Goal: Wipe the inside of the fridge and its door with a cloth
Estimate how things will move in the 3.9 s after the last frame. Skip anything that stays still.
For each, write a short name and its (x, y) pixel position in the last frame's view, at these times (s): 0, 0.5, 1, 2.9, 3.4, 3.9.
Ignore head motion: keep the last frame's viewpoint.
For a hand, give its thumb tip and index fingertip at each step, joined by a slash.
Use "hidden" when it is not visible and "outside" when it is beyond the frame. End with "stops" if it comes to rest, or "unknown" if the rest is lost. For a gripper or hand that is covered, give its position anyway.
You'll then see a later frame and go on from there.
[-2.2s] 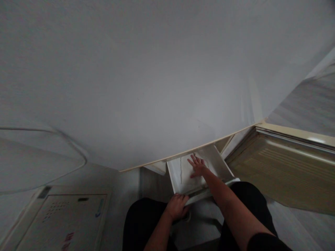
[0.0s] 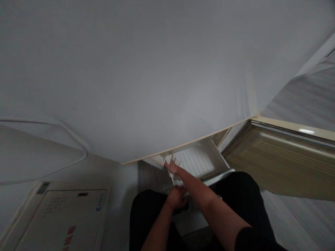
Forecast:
white cloth: hidden (183, 182) hidden hidden hidden (189, 158)
left hand: (187, 198)/(188, 191) (188, 193)/(189, 189) (185, 187)/(184, 181) (184, 187)/(184, 185) (184, 187)/(183, 181) (184, 187)/(184, 182)

